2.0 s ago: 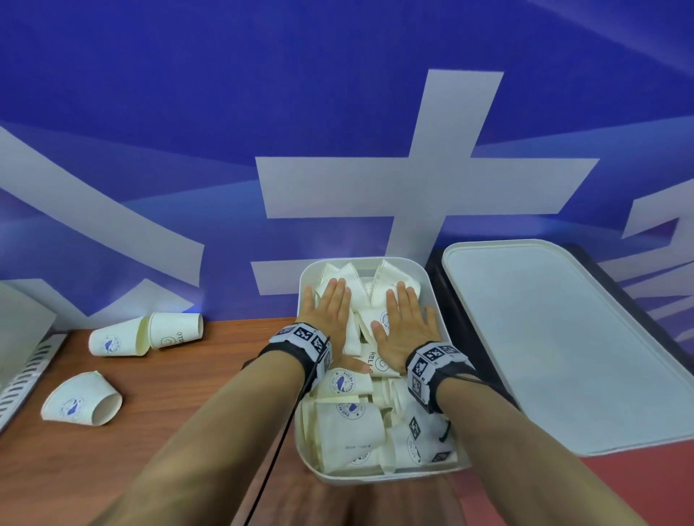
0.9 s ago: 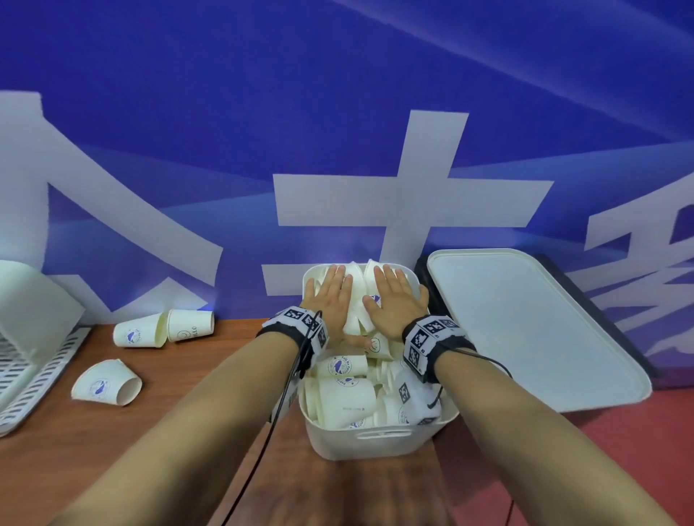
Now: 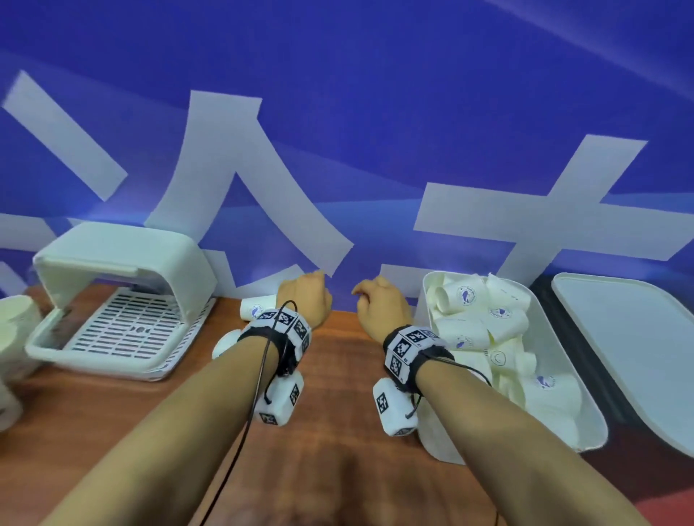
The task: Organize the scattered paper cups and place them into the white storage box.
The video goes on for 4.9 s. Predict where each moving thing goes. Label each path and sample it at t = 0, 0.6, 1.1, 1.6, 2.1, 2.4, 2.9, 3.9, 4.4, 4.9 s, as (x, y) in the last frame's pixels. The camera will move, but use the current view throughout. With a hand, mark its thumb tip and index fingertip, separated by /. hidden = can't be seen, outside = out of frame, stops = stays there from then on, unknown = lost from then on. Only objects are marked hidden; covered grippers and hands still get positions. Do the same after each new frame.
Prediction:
paper cup with blue logo: (226, 344) (226, 344) (256, 345) (349, 295) (493, 344) (486, 370) (478, 365) (484, 369) stops
paper cup with blue logo: (257, 308) (257, 308) (257, 308) (257, 308) (257, 308) (257, 308) (257, 308) (257, 308) (250, 308) (280, 310)
left hand: (325, 287)/(318, 287) (248, 349)/(257, 310) (257, 360)/(257, 336) (366, 306)/(348, 277) (491, 317)/(468, 313) (473, 350)/(458, 327) (481, 340)/(477, 308) (305, 288)/(300, 272) (279, 319)/(277, 300) (270, 326)/(276, 298)
right hand: (365, 295)/(354, 290) (285, 325)/(284, 311) (290, 342)/(284, 315) (335, 331)/(366, 282) (479, 360)/(485, 297) (480, 385)/(479, 338) (462, 386)/(482, 318) (326, 316)/(330, 281) (299, 321)/(296, 293) (312, 332)/(317, 299)

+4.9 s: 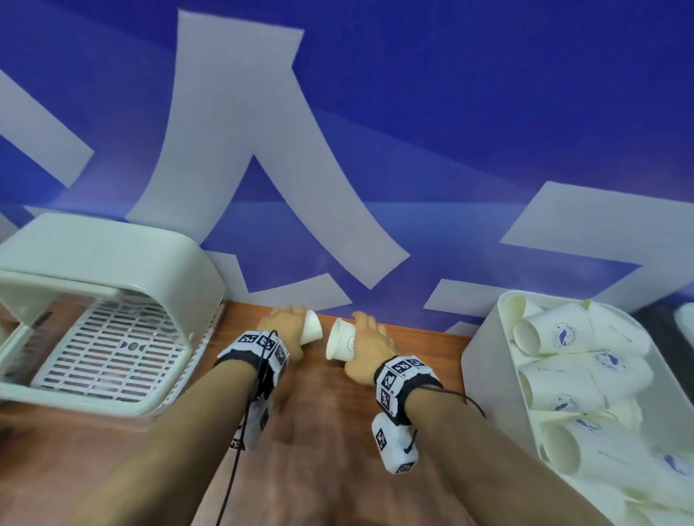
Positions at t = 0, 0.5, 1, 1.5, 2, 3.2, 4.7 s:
paper cup with blue logo: (596, 452) (596, 452) (596, 452) (596, 452) (596, 452) outside outside
paper cup with blue logo: (306, 328) (439, 311) (593, 358) (574, 340) (600, 347) (595, 359) (595, 359)
paper cup with grey print: (344, 341) (456, 362) (677, 393) (624, 400) (650, 421) outside (693, 431)
left hand: (294, 352)/(300, 313) (441, 360)/(431, 306) (598, 423)/(606, 357) (601, 405)/(606, 339) (648, 424)/(650, 348) outside/(635, 424) outside/(639, 393)
right hand: (348, 363)/(353, 317) (472, 404)/(462, 340) outside (648, 439)/(639, 369) (688, 458)/outside outside outside

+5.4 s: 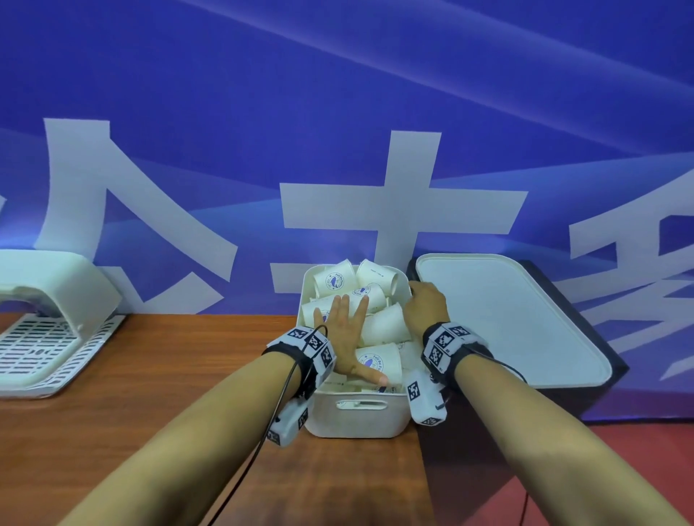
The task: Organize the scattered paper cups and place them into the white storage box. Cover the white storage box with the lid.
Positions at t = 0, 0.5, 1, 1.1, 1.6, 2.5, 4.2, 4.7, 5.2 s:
white storage box lid: (507, 318) (507, 318) (507, 318) (507, 318) (508, 318) (422, 220) (346, 323) (338, 326) (339, 325)
left hand: (385, 381)/(365, 297) (388, 370)/(352, 306) (382, 373)/(351, 311) (380, 379)/(353, 304) (375, 381)/(351, 299) (348, 256)/(327, 251) (289, 305)/(284, 321) (286, 305)/(271, 325) (287, 311)/(273, 319)
right hand: (414, 298)/(409, 291) (370, 330)/(375, 307) (369, 323)/(375, 302) (370, 318)/(376, 297) (432, 337)/(453, 304) (429, 203)/(432, 212) (398, 314)/(418, 328) (390, 327)/(405, 341) (397, 331)/(402, 331)

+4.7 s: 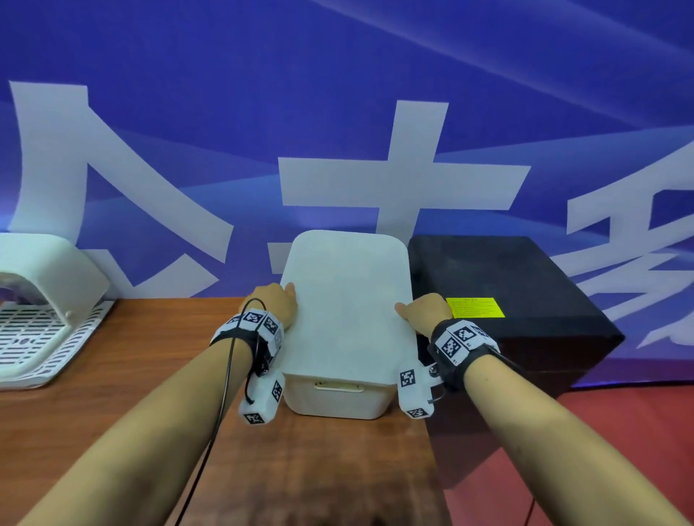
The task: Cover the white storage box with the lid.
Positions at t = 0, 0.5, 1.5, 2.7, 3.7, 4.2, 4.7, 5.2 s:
white storage box lid: (345, 306) (344, 304) (338, 313) (339, 324) (342, 320) stops
left hand: (290, 286)/(275, 307) (291, 291)/(275, 300) (278, 303)/(278, 275) (302, 263)/(297, 250) (292, 246)/(291, 271) (295, 248)/(294, 254) (304, 245)/(295, 264) (301, 244)/(292, 269)
right hand: (396, 305)/(412, 318) (403, 308)/(407, 309) (401, 313)/(405, 298) (370, 269)/(382, 254) (385, 249)/(392, 269) (383, 245)/(381, 258) (384, 244)/(382, 258) (371, 244)/(380, 261)

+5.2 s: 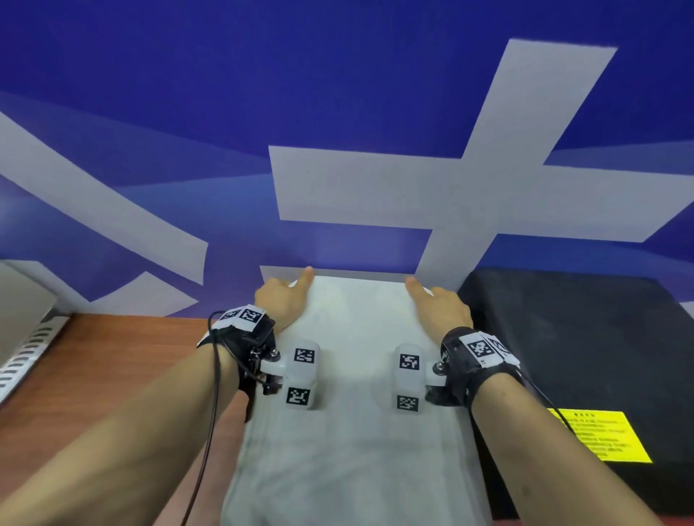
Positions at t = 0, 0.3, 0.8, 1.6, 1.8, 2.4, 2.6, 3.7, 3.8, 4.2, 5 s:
white storage box lid: (358, 396) (358, 396) (360, 406) (360, 400) (358, 402) (361, 419) (360, 426) (353, 454) (355, 468) (352, 488) (391, 456)
left hand: (309, 268)/(296, 297) (309, 267)/(307, 284) (311, 266)/(314, 291) (308, 268)/(314, 286) (307, 268)/(312, 277) (292, 284)/(282, 299) (288, 309)/(272, 322) (259, 382)/(252, 382) (259, 394)/(254, 376) (284, 436)/(266, 390) (325, 405)/(291, 361)
right hand: (412, 276)/(421, 295) (416, 277)/(417, 287) (416, 277)/(411, 280) (421, 279)/(412, 293) (420, 278)/(414, 296) (417, 295)/(439, 292) (424, 322)/(449, 310) (456, 402)/(461, 367) (460, 416)/(460, 386) (439, 460)/(452, 414) (409, 455)/(419, 397)

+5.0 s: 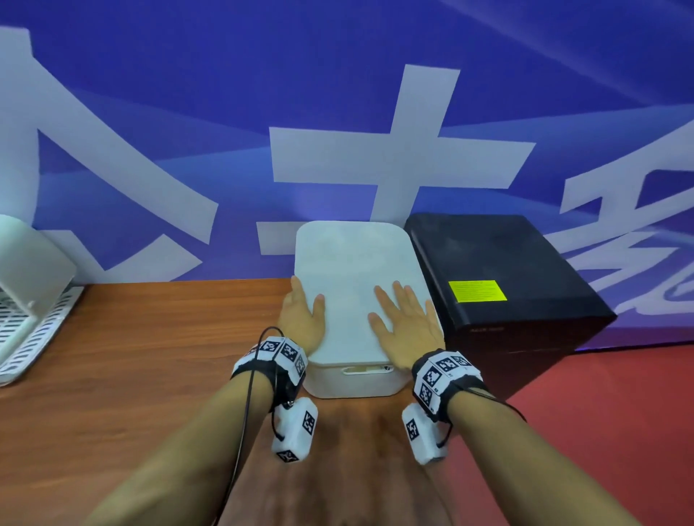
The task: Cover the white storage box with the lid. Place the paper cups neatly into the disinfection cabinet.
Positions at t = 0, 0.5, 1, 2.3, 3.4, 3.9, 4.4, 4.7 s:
white storage box lid: (361, 291) (362, 292) (360, 290) (391, 283) stops
left hand: (318, 294)/(291, 274) (342, 294)/(333, 267) (342, 289)/(331, 254) (3, 366)/(26, 366) outside outside outside outside
right hand: (373, 313)/(376, 285) (370, 301)/(377, 274) (365, 295)/(376, 268) (24, 350)/outside outside outside outside outside

